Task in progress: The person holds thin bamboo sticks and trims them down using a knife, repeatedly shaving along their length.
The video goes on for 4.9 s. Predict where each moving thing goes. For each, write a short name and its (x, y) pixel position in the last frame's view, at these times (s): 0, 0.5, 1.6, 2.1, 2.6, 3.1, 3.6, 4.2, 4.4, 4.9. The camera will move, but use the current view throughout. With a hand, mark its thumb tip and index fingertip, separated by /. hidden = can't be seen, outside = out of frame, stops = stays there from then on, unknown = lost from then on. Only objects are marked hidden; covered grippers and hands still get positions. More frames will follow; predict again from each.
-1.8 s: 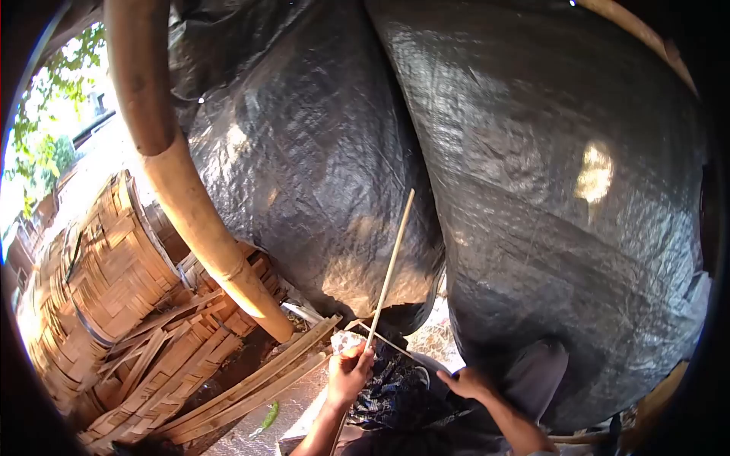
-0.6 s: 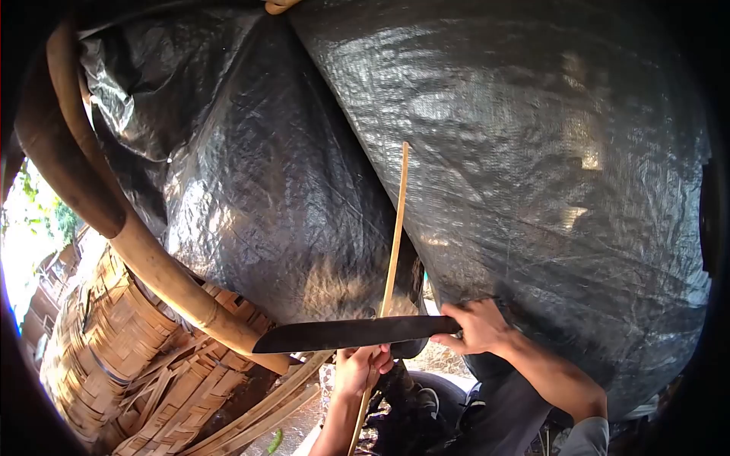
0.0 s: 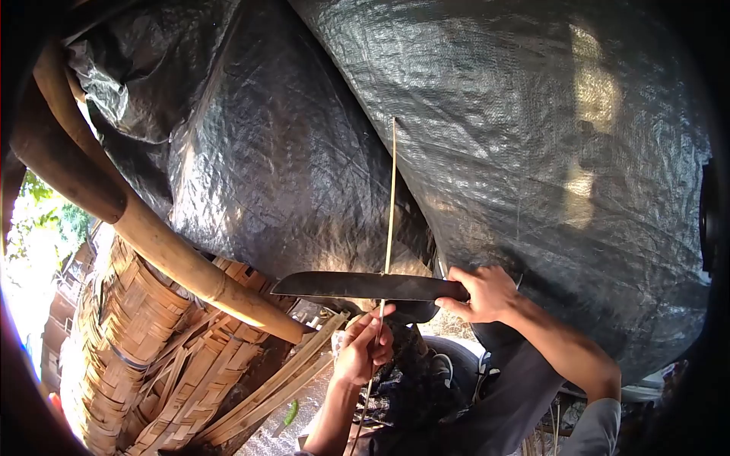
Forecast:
thin bamboo stick: (387, 271) (388, 287) (396, 322) (424, 348) (411, 354) (399, 356) (388, 358) stops
long dark-bladed knife: (371, 286) (358, 313) (411, 302) (416, 326) (421, 348) (381, 335) (383, 314) (349, 372) (360, 348) (364, 375)
left hand: (376, 320)/(390, 306) (383, 318)/(391, 323) (391, 337)/(397, 339) (412, 368)/(407, 368) (404, 371)/(405, 364) (394, 366)/(403, 371) (374, 386)/(389, 382) (381, 386)/(384, 388) (376, 391)/(374, 383) (372, 390)/(369, 382)
right hand: (440, 305)/(454, 284) (425, 326)/(436, 310) (457, 311)/(480, 313) (456, 340)/(480, 334) (448, 371)/(466, 367) (412, 369)/(426, 369) (412, 359)/(422, 365) (400, 389)/(417, 382) (408, 370)/(430, 361) (416, 387)/(437, 382)

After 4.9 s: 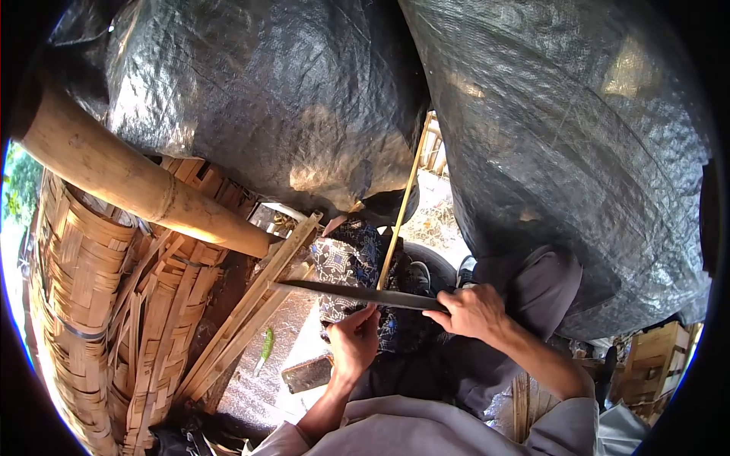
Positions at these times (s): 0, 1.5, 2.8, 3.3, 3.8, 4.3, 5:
thin bamboo stick: (386, 268) (383, 268) (387, 251) (387, 270) (381, 244) (378, 256) (369, 243)
long dark-bladed knife: (365, 295) (383, 252) (402, 224) (384, 251) (370, 270) (394, 218) (381, 264)
left hand: (376, 314)/(372, 304) (372, 310)/(370, 304) (379, 278)/(382, 276) (378, 286)/(381, 293) (370, 288)/(372, 296) (370, 290)/(369, 309) (361, 297)/(360, 312)
right hand: (431, 307)/(452, 300) (435, 279)/(454, 275) (437, 241)/(457, 236) (424, 264)/(445, 255) (428, 273)/(448, 264) (441, 252)/(461, 252) (445, 277)/(462, 270)

